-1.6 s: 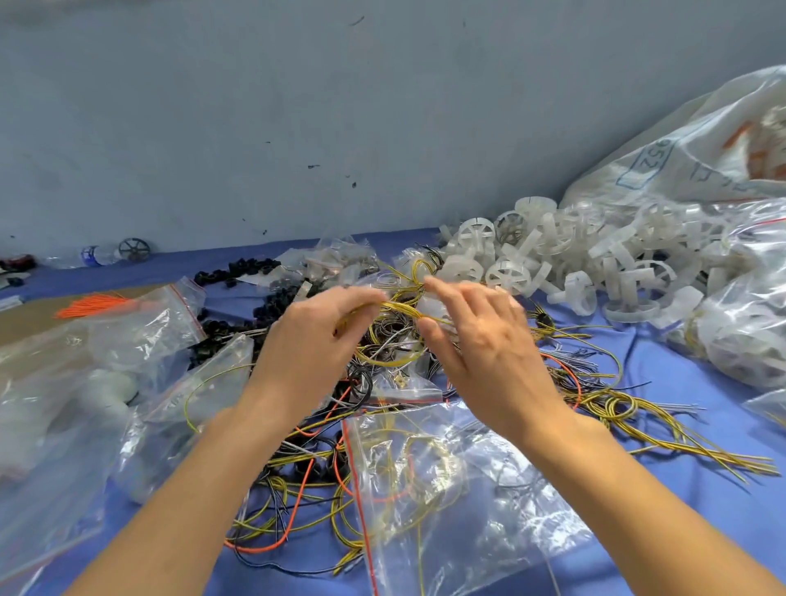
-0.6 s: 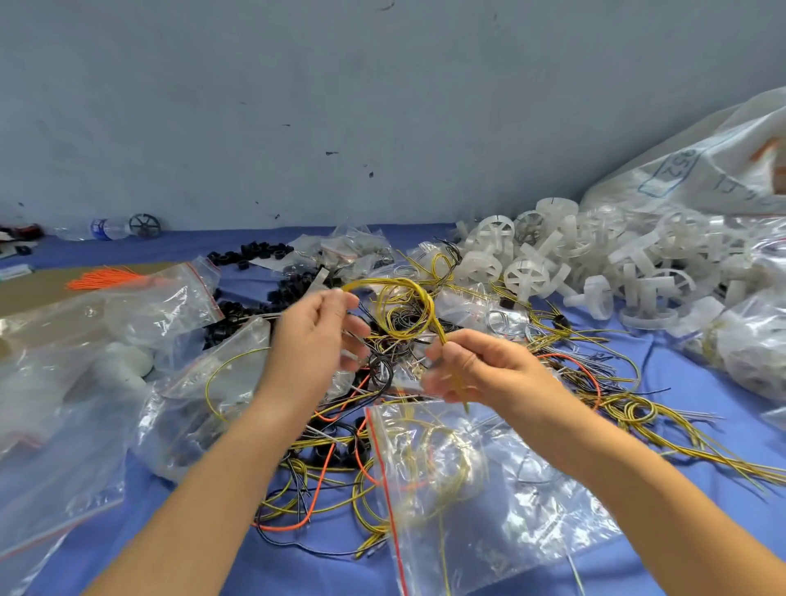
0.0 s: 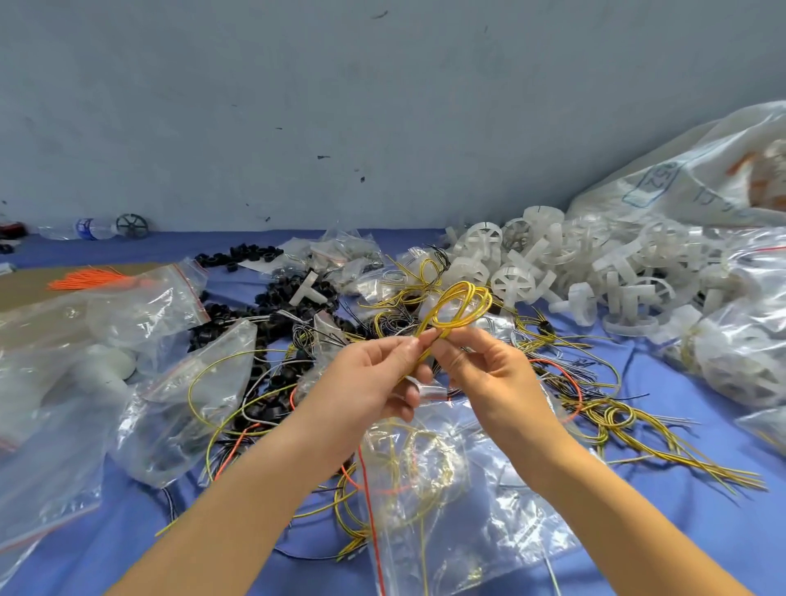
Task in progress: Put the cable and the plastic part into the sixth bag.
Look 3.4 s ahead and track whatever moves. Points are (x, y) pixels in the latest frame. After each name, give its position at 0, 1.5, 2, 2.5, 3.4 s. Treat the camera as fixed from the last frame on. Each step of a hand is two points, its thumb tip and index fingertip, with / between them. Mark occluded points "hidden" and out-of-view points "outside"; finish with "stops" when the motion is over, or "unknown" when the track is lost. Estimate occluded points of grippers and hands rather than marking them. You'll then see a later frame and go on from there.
coiled yellow cable: (459, 307) hidden hidden hidden (518, 437)
large clear zip bag with red seal: (464, 492) (477, 466) (438, 487) (432, 470) (466, 489)
right hand: (433, 344)/(422, 344) (402, 412)/(386, 409) (428, 395)/(392, 363) (427, 407)/(409, 385) (416, 433)/(382, 406)

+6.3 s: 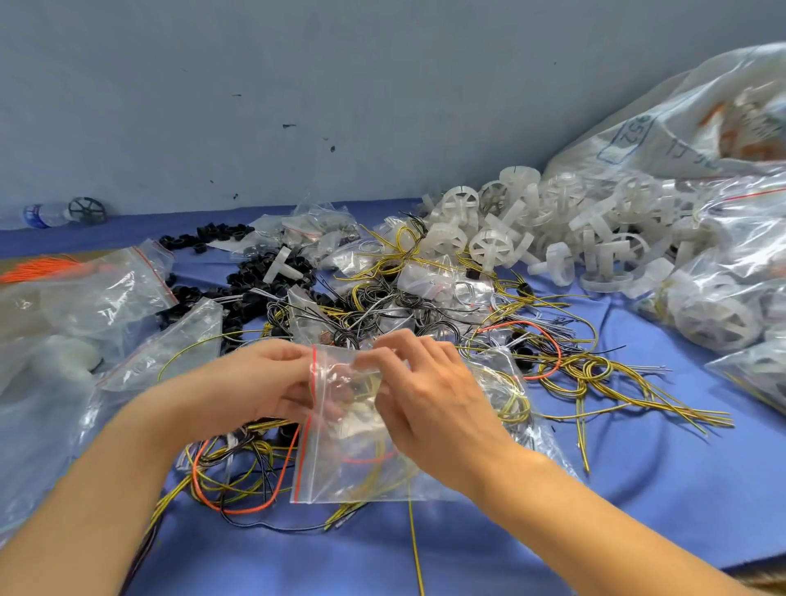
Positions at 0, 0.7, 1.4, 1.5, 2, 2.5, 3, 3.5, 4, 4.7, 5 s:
small clear bag of metal parts: (445, 290) (445, 290) (445, 290) (445, 290) (436, 285) (438, 287) (433, 285) (435, 279) (392, 302) (388, 307) (399, 313)
small black plastic part: (329, 406) (458, 406) (458, 406) (458, 406) (458, 406) (458, 406) (458, 406) (458, 406) (458, 406) hidden hidden
left hand: (337, 370)/(352, 380) (394, 385)/(396, 376) (378, 402)/(381, 391) (379, 402)/(380, 391) (377, 401)/(380, 389) (376, 403)/(381, 388) (378, 404)/(382, 391) (378, 403)/(386, 388) (384, 306)/(353, 261) (346, 296)/(385, 317) (385, 331)/(404, 325)
right hand: (383, 384)/(360, 364) (517, 306)/(505, 288) (505, 310)/(497, 297) (501, 304)/(492, 294) (431, 288)/(431, 275) (424, 308)/(411, 299) (433, 304)/(428, 280) (453, 247)/(439, 222) (409, 253)/(389, 231) (396, 331)/(382, 332) (403, 335)/(394, 331)

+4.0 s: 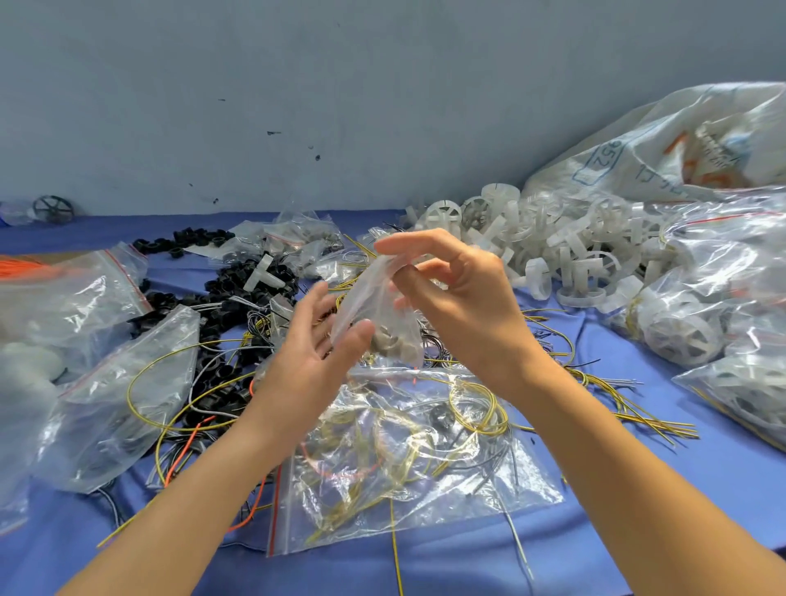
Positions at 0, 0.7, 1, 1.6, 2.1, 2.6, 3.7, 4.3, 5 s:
small clear bag of metal parts: (378, 315) (373, 319) (383, 325) (389, 332) (397, 346) (375, 333) (360, 347) (370, 349) (369, 360)
left hand: (371, 319)/(339, 273) (332, 307)/(370, 330) (370, 344)/(389, 338) (373, 352)/(402, 338) (384, 369)/(389, 347) (361, 342)/(368, 347) (361, 346)/(371, 347) (369, 338)/(383, 331) (362, 353)/(374, 337)
right hand: (396, 267)/(378, 245) (382, 344)/(367, 345) (388, 348)/(379, 344) (383, 355)/(367, 350) (387, 353)/(356, 342) (371, 358)/(367, 337) (370, 374)/(363, 343) (380, 363)/(369, 337) (382, 358)/(375, 343)

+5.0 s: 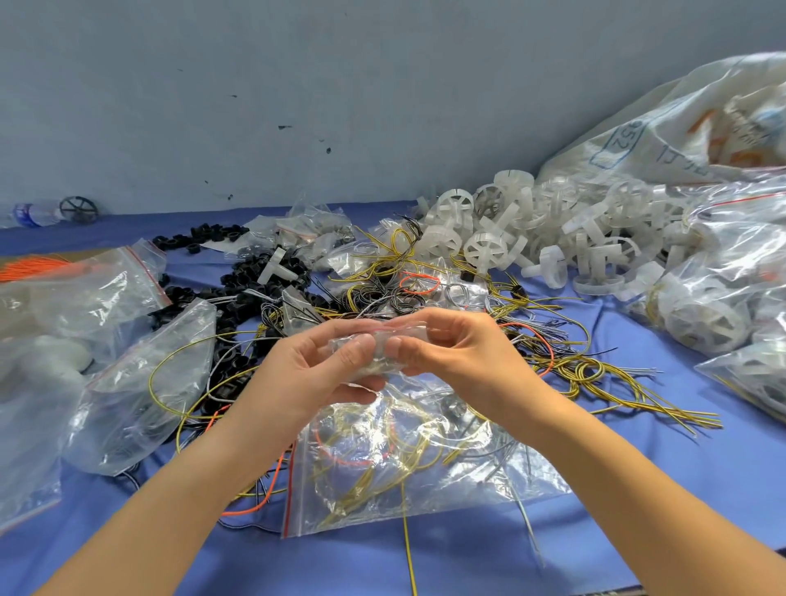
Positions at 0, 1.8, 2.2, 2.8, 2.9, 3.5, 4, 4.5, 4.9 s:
large clear zip bag with red seal: (418, 452) (418, 435) (412, 439) (406, 444) stops
small clear bag of metal parts: (378, 349) hidden hidden hidden hidden (442, 415) stops
white plastic spoked wheel with stem: (485, 251) (485, 251) (485, 251) (485, 251) (485, 251) (485, 251) (511, 240) (404, 288) (364, 320)
right hand: (391, 346)/(384, 331) (335, 407)/(315, 412) (443, 319)/(412, 299) (457, 329)/(440, 320) (446, 332)/(428, 321) (532, 286)/(515, 283) (546, 262)/(534, 251) (432, 262)/(418, 244) (365, 303)/(354, 268)

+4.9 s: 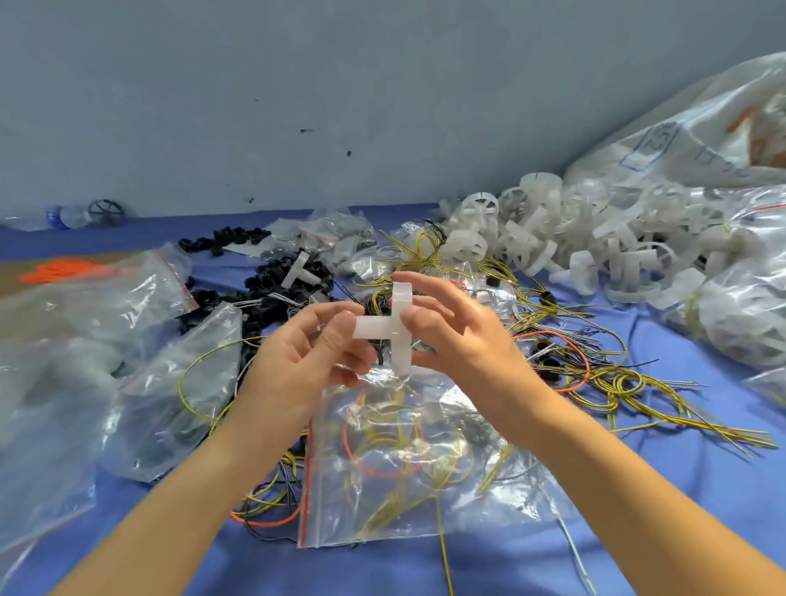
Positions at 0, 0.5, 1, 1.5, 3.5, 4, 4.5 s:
large clear zip bag with red seal: (424, 460) (424, 460) (451, 433) (436, 411) (474, 429) (477, 414) (472, 419)
white plastic spoked wheel with stem: (395, 327) (234, 346) (291, 390) (350, 397) hidden hidden (524, 421)
left hand: (352, 316)/(370, 315) (225, 349)/(250, 340) (259, 388)/(288, 405) (301, 387)/(318, 386) unknown
right hand: (404, 312)/(391, 275) (365, 434)/(289, 434) (349, 410)/(334, 409) (366, 375)/(355, 376) (349, 424)/(338, 425) (372, 409)/(362, 414) (498, 296)/(485, 279)

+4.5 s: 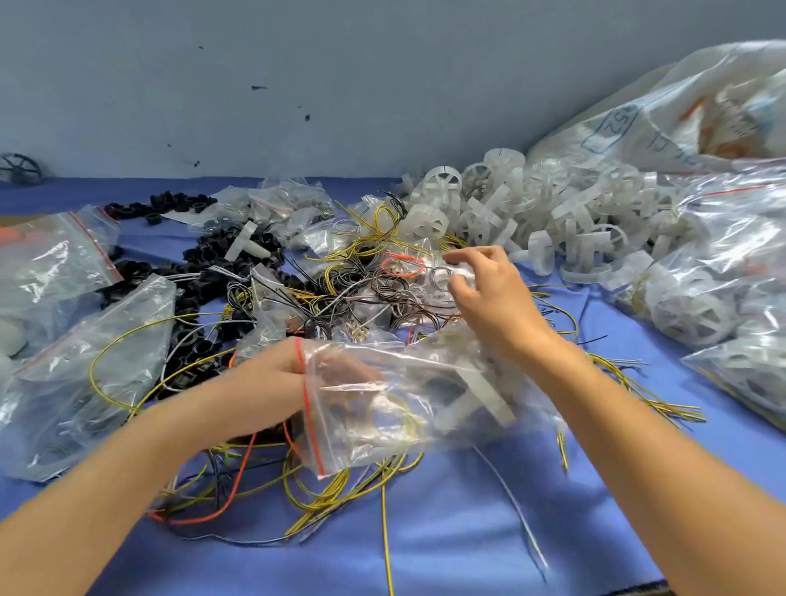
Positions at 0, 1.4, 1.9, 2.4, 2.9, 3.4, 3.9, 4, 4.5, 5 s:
large clear zip bag with red seal: (424, 399) (414, 396) (418, 396) (394, 410) (419, 405) (415, 397) (422, 412) (426, 417) (400, 430) (422, 421)
white plastic spoked wheel with stem: (537, 253) (542, 251) (483, 213) (257, 260) (218, 379) (321, 396) (368, 406) (376, 408) (419, 418) (416, 420)
left hand: (343, 399)/(367, 389) (289, 350)/(295, 354) (267, 337)/(290, 332) (243, 283)/(279, 273) (209, 374)/(234, 396) (302, 402)/(337, 390) (340, 422)/(352, 421) unknown
right hand: (454, 273)/(442, 256) (533, 266)/(541, 252) (483, 217)/(464, 203) (297, 307)/(272, 306) (340, 405)/(288, 419) (345, 371)/(330, 382) (323, 420)/(307, 418) (327, 416)/(311, 413) (414, 355)/(388, 326) (461, 405)/(446, 375)

